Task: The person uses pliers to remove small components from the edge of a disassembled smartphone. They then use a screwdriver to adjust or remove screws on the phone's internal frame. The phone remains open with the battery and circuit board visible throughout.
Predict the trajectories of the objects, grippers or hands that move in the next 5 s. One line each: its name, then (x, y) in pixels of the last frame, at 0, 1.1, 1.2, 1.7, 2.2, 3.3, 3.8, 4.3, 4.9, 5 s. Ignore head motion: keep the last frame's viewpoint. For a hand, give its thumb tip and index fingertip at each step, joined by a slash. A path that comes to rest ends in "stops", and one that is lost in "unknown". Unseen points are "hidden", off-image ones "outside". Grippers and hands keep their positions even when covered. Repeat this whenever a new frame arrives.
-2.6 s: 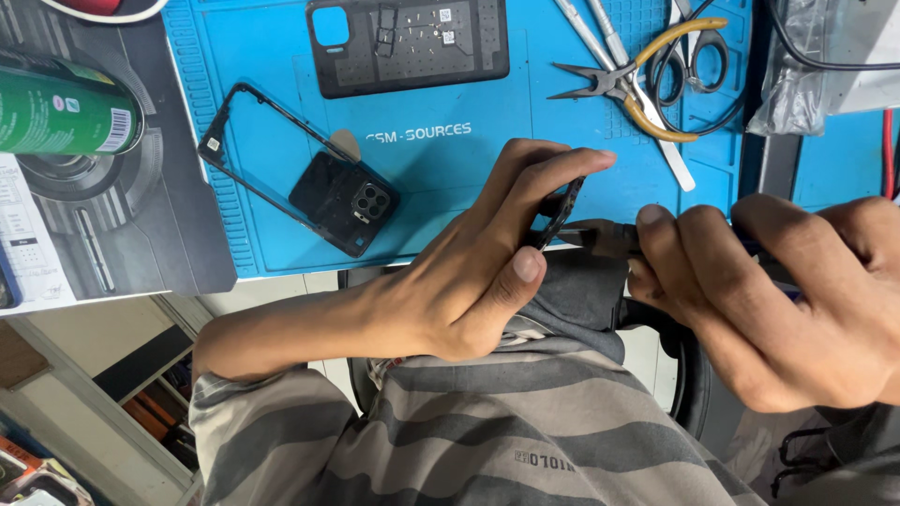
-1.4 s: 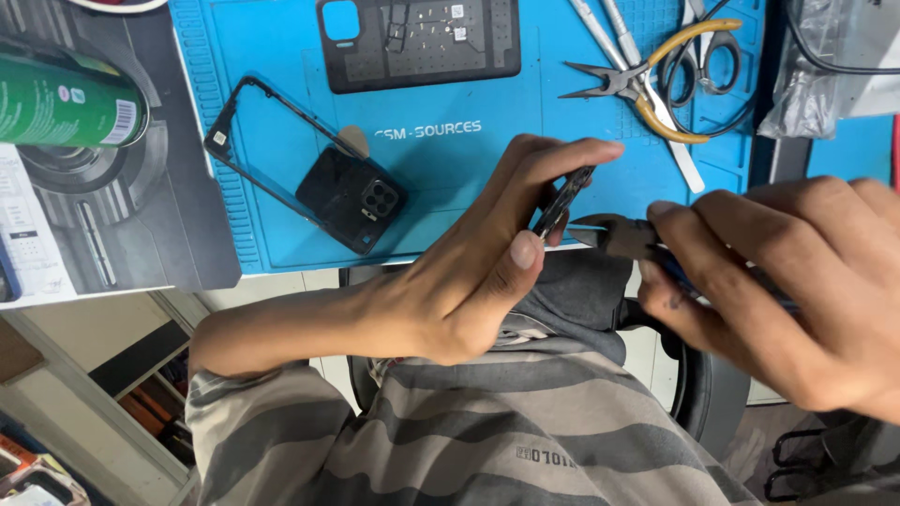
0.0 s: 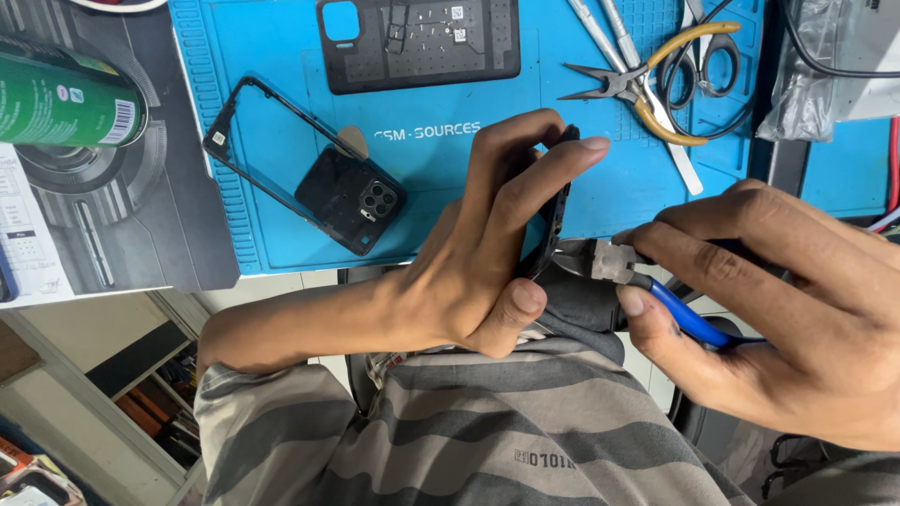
blue-handled cutting pliers: (627, 268) (622, 265) (621, 264) (619, 254) (619, 240) (620, 260) (622, 260) (619, 261) (616, 237) (619, 234)
left hand: (513, 288)/(556, 166) (514, 287)/(551, 159) (512, 284)/(554, 154) (510, 272)/(562, 137) (513, 254)/(567, 140) (514, 272)/(554, 144) (511, 275)/(555, 144) (510, 279)/(552, 151) (511, 249)/(573, 142) (521, 240)/(579, 148)
right hand: (633, 284)/(641, 229) (627, 285)/(636, 228) (627, 279)/(640, 225) (639, 286)/(649, 229) (658, 266)/(653, 225) (623, 280)/(646, 226) (628, 284)/(643, 224) (627, 283)/(642, 228) (668, 263)/(657, 216) (670, 261)/(659, 218)

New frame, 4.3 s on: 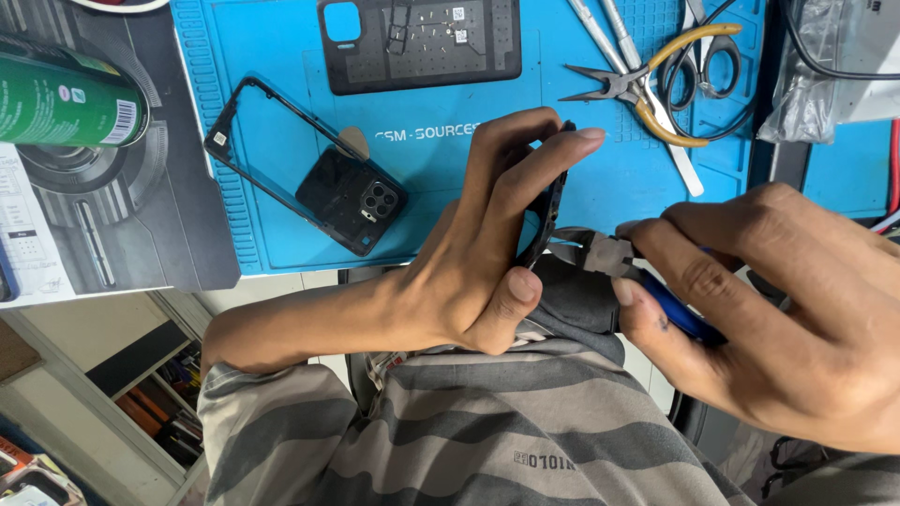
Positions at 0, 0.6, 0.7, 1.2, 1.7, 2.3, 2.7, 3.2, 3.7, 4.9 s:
blue-handled cutting pliers: (620, 260) (618, 236) (621, 233) (627, 250) (621, 258) (617, 250) (619, 247) (622, 257) (626, 263) (622, 265)
left hand: (512, 278)/(554, 149) (513, 247)/(575, 141) (523, 239)/(581, 147) (517, 264)/(570, 144) (514, 278)/(549, 145) (519, 267)/(566, 135) (512, 271)/(559, 142) (517, 274)/(561, 138) (518, 281)/(551, 158) (517, 288)/(558, 157)
right hand: (628, 283)/(644, 227) (669, 263)/(659, 215) (671, 261)/(661, 217) (642, 276)/(646, 217) (624, 277)/(643, 223) (644, 279)/(644, 228) (638, 270)/(641, 222) (621, 274)/(640, 219) (633, 276)/(644, 224) (630, 286)/(632, 241)

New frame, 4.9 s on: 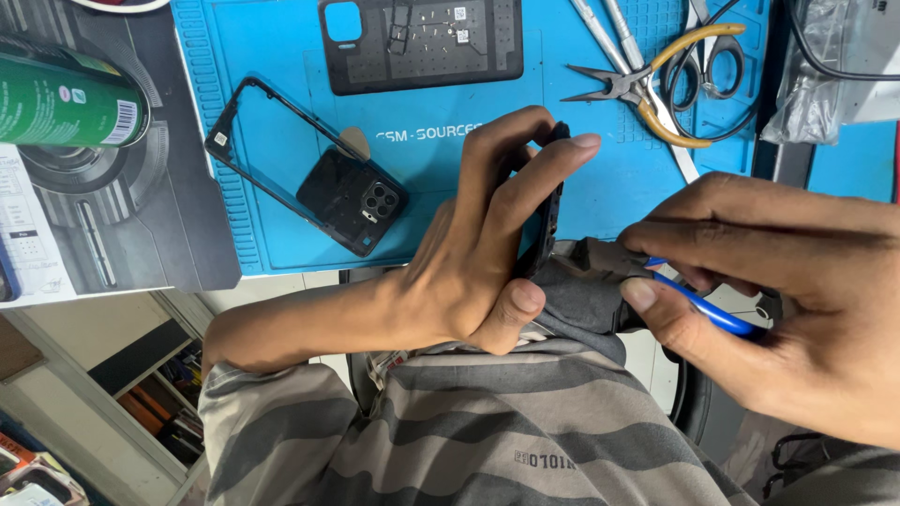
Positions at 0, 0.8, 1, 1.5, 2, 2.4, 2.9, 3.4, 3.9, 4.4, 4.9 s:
disassembled smartphone body: (546, 218) (548, 220) (548, 220) (547, 218) (545, 215) (546, 208) (556, 207) (552, 198) (549, 204) stops
blue-handled cutting pliers: (623, 264) (627, 265) (627, 266) (625, 265) (622, 264) (619, 257) (629, 244) (637, 243) (629, 250) stops
left hand: (516, 288)/(558, 156) (510, 287)/(559, 158) (511, 288)/(555, 159) (512, 290)/(551, 163) (514, 284)/(550, 153) (510, 272)/(554, 139) (511, 253)/(577, 149) (511, 240)/(575, 140) (507, 259)/(568, 143) stops
right hand: (631, 286)/(633, 240) (634, 293)/(641, 223) (630, 294)/(640, 226) (628, 292)/(637, 227) (630, 282)/(639, 233) (634, 280)/(646, 227) (650, 275)/(666, 211) (651, 271)/(652, 209) (625, 268)/(648, 217) (627, 262)/(646, 214) (635, 271)/(655, 218)

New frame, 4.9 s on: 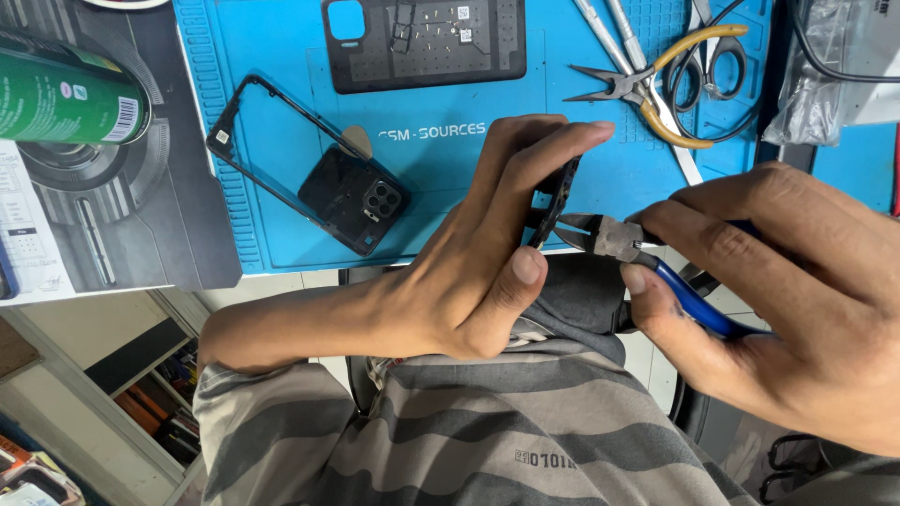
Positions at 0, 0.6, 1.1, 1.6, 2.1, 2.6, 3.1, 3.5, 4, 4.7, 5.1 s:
left hand: (517, 259)/(575, 138) (529, 233)/(580, 142) (533, 209)/(596, 153) (513, 252)/(571, 134) (524, 251)/(567, 132) (526, 258)/(564, 137) (517, 265)/(562, 142) (511, 264)/(568, 141) (508, 269)/(557, 153) (511, 266)/(563, 148) (506, 261)/(568, 143)
right hand: (639, 269)/(659, 217) (668, 253)/(667, 203) (674, 253)/(670, 204) (633, 263)/(648, 206) (633, 263)/(652, 210) (639, 268)/(645, 207) (642, 269)/(635, 235) (655, 270)/(631, 243) (659, 250)/(627, 270) (648, 277)/(639, 254) (636, 264)/(656, 206)

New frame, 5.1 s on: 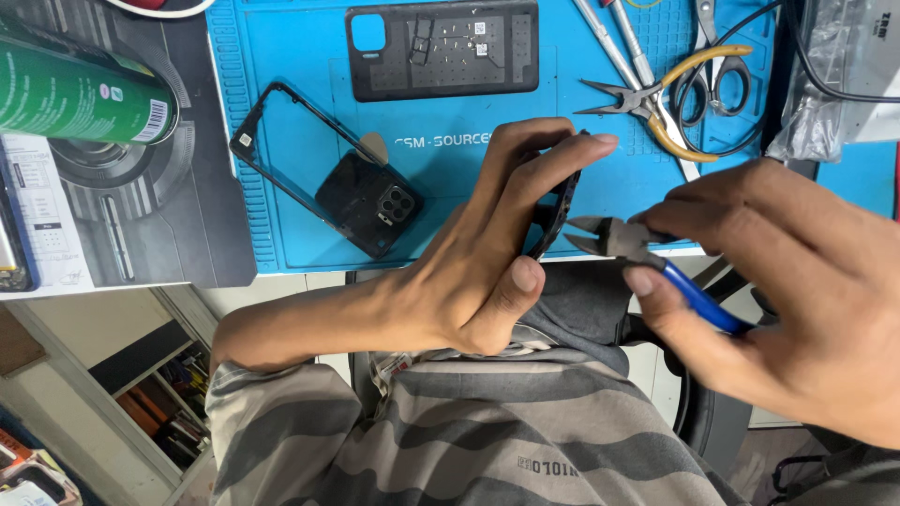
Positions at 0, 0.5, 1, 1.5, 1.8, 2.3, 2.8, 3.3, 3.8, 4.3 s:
disassembled smartphone body: (557, 212) (558, 213) (558, 213) (561, 216) (559, 216) (559, 216) (557, 214) (560, 207) (532, 264) (502, 296)
blue-handled cutting pliers: (640, 245) (631, 257) (631, 260) (633, 261) (629, 261) (629, 261) (626, 259) (629, 242) (629, 226) (625, 235)
left hand: (514, 264)/(575, 152) (521, 266)/(574, 150) (517, 264)/(577, 150) (514, 269)/(573, 152) (524, 263)/(574, 150) (517, 264)/(577, 146) (515, 264)/(575, 146) (521, 248)/(583, 154) (530, 207)/(621, 178) (541, 217)/(568, 272)
right hand: (639, 270)/(659, 214) (627, 273)/(652, 220) (630, 274)/(654, 226) (630, 274)/(654, 226) (633, 277)/(651, 228) (638, 284)/(649, 229) (639, 284)/(645, 229) (659, 271)/(659, 217) (682, 258)/(671, 207) (682, 263)/(659, 207)

